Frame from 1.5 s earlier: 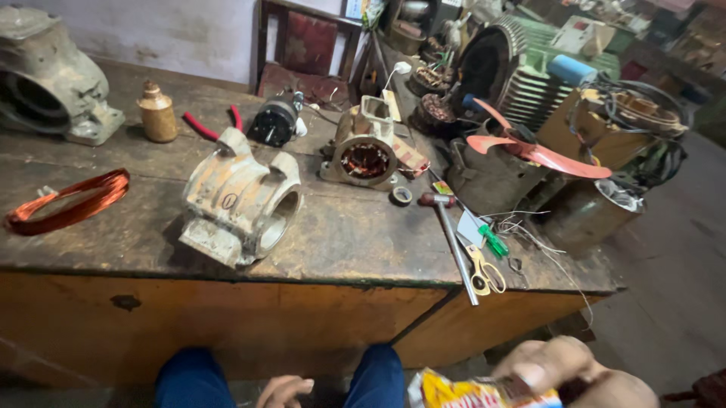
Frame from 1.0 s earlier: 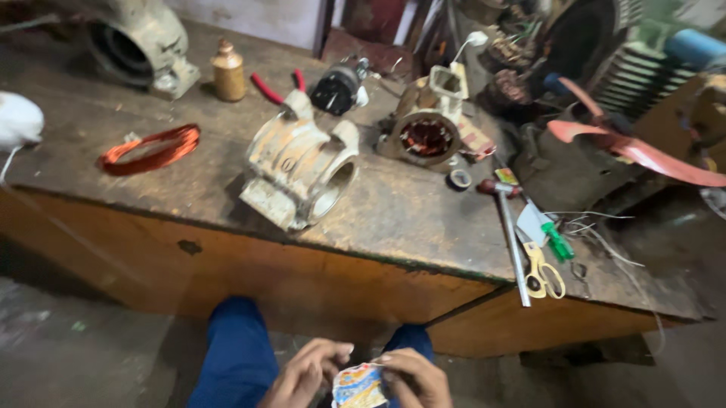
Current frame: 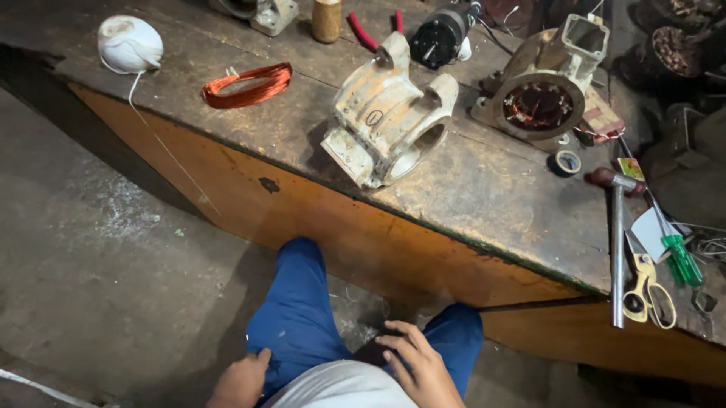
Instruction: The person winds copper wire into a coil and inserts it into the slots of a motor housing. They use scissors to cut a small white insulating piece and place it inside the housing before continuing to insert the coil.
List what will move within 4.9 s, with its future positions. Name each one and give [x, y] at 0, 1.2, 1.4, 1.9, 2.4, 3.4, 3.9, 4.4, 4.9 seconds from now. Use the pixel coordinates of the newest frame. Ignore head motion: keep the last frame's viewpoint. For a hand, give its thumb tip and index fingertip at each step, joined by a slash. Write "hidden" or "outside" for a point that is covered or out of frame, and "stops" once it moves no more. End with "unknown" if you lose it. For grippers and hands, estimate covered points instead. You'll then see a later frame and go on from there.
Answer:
copper wire coil: [247, 86] [247, 86] [247, 86] [247, 86] [256, 109] [537, 275] [502, 177] [493, 185] [491, 182]
beige metal motor housing marked 1: [389, 116] [389, 116] [389, 116] [389, 116] [389, 116] [389, 116] [389, 116] [388, 125] [384, 133]
left hand: [257, 374]/[263, 359] [257, 383]/[265, 374] [263, 369]/[269, 362] [236, 174]/[236, 153] [240, 117]/[236, 108] [432, 305]/[441, 289] [393, 213]/[377, 180] [389, 176]/[369, 111] [450, 237]/[451, 212]
right hand: [388, 356]/[383, 342] [394, 363]/[389, 349] [393, 363]/[390, 352] [399, 369]/[397, 360] [413, 374]/[412, 366] [537, 336]/[546, 318] [515, 229]/[513, 201] [503, 224]/[506, 210] [524, 199]/[529, 196]

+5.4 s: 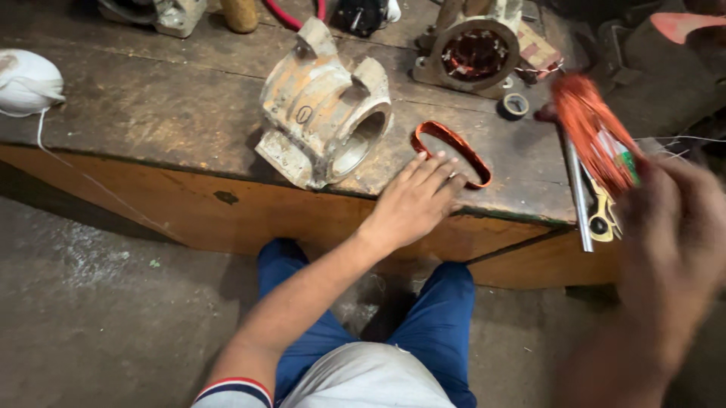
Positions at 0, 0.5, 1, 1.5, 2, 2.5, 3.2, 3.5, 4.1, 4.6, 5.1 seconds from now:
copper wire coil: [596, 134] [446, 295] [449, 309] [434, 291] [436, 288] [435, 284] [435, 277] [429, 281] [448, 314] [441, 314] [443, 324]
left hand: [457, 201]/[463, 173] [442, 286]/[451, 248] [406, 276]/[417, 225] [391, 261]/[405, 232] [388, 261]/[400, 233] [390, 262]/[403, 235] [388, 261]/[399, 237] [384, 260]/[397, 239] [415, 293]/[418, 285] [425, 317]/[425, 312] [436, 312]/[427, 325]
right hand: [648, 195]/[640, 178] [497, 304]/[475, 303] [495, 319]/[474, 300] [480, 316]/[477, 282] [469, 313]/[490, 294] [453, 301]/[467, 294] [505, 326]/[480, 337] [515, 340]/[520, 343] [477, 323]/[462, 298] [466, 315]/[456, 303] [443, 325]/[449, 316]

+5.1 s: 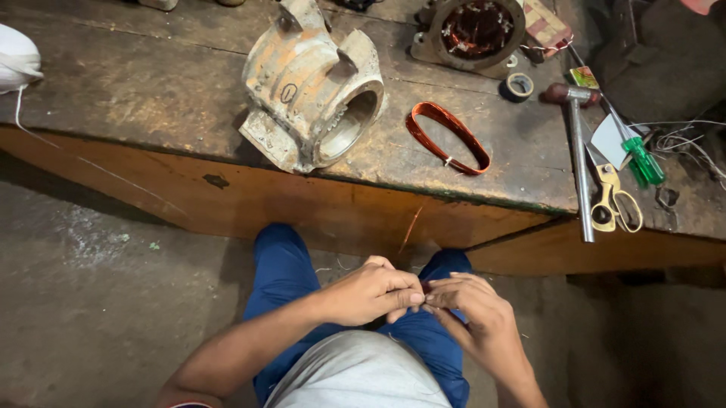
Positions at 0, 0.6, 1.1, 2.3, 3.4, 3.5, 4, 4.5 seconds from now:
copper wire coil: [430, 309] [433, 322] [428, 313] [450, 374] hidden hidden hidden [425, 389]
left hand: [421, 298]/[413, 310] [421, 303]/[412, 322] [425, 322]/[418, 327] [418, 365]/[411, 379] [423, 355]/[408, 374] [423, 358]/[406, 379] [416, 390]/[395, 400] [418, 389]/[399, 402]
right hand: [430, 310]/[437, 301] [452, 322]/[455, 320] [456, 316]/[448, 305] [430, 374]/[447, 372] [432, 363]/[430, 340] [429, 367]/[430, 350] [421, 396]/[428, 392] [434, 396]/[435, 395]

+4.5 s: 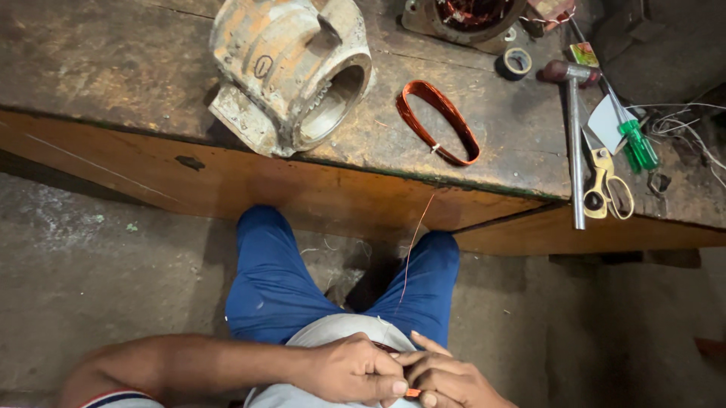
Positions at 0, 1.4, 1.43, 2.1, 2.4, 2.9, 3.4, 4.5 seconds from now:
copper wire coil: [411, 391] [404, 328] [406, 321] [394, 252] [394, 251] [395, 254] [386, 275] hidden
left hand: [403, 394]/[384, 405] [397, 358]/[409, 329] [389, 349]/[406, 308] [349, 250]/[365, 236] [330, 241]/[341, 234] [336, 252]/[347, 240] [371, 280]/[374, 288] [403, 355]/[391, 365]
right hand: [419, 396]/[420, 394] [442, 337]/[433, 345] [452, 322]/[441, 334] [446, 272]/[431, 247] [481, 283]/[472, 260] [445, 263]/[447, 239] [406, 285]/[404, 269] [414, 328]/[413, 314]

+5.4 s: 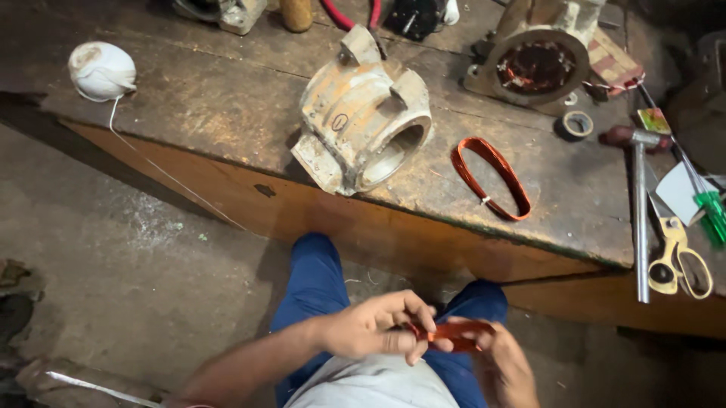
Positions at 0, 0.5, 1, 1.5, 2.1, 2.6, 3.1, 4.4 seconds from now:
copper wire coil: [449, 334] [427, 316] [422, 320] [427, 310] [422, 260] [420, 191] [399, 149] [402, 157]
left hand: [410, 342]/[429, 324] [398, 299]/[404, 305] [385, 296]/[392, 301] [398, 298]/[409, 288] [391, 268]/[396, 267] [294, 149]/[295, 157] [336, 112]/[355, 95] [343, 109]/[359, 91]
right hand: [497, 337]/[474, 327] [407, 357]/[453, 281] [427, 369]/[477, 294] [418, 330]/[443, 299] [406, 286]/[420, 277] [405, 212]/[423, 213] [378, 166]/[395, 169] [376, 167]/[389, 159]

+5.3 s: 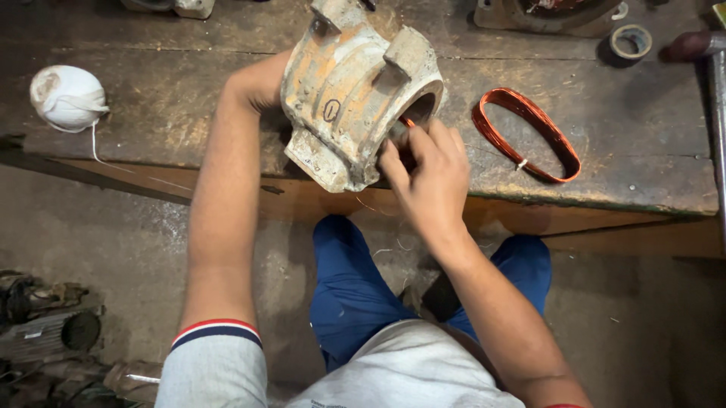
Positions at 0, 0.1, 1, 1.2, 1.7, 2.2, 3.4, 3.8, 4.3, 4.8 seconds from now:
copper wire coil: [407, 122] [407, 123] [403, 128] [400, 126] [403, 125] [400, 146] stops
brass-handled scissors: outside outside outside outside outside outside outside [551, 292] [568, 279] [657, 266]
white insulating sheet: outside outside outside outside outside outside outside [652, 210] [681, 234] [687, 158]
left hand: [330, 94]/[345, 49] [333, 85]/[345, 52] [330, 84]/[347, 64] [334, 79]/[344, 61] [324, 86]/[336, 70] [263, 64]/[244, 39] outside [595, 204]/[592, 185] [639, 216]/[625, 207] [666, 148]/[647, 148]
right hand: [385, 147]/[404, 148] [385, 147]/[405, 139] [403, 172]/[395, 142] [401, 166]/[397, 142] [403, 162]/[401, 145] [612, 236]/[621, 222] outside [544, 357]/[515, 326] [539, 329]/[538, 334] [619, 318]/[626, 322]

